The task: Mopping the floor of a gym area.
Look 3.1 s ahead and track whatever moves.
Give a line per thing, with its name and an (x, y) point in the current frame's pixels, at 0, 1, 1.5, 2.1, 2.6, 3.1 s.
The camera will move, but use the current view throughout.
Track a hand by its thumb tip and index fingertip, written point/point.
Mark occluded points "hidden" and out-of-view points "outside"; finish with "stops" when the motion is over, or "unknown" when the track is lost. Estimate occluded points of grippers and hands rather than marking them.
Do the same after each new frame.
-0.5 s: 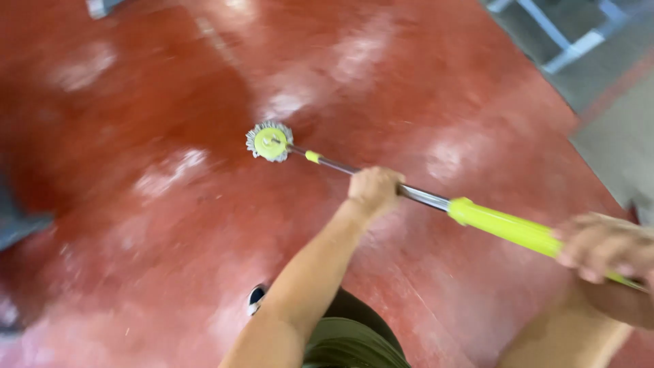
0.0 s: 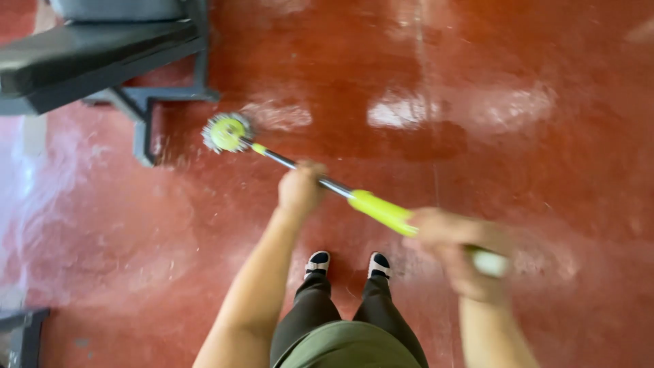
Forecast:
spin mop with lime-green handle: (329, 185) (189, 183) (322, 222) outside (564, 340) (264, 286)
left hand: (318, 185)/(322, 179) (234, 172)/(225, 178) (321, 210)/(328, 197) (646, 332)/(647, 333) (569, 346)/(562, 342) (260, 269)/(263, 261)
right hand: (459, 279)/(433, 244) (216, 241)/(237, 248) (441, 306)/(431, 310) outside outside outside

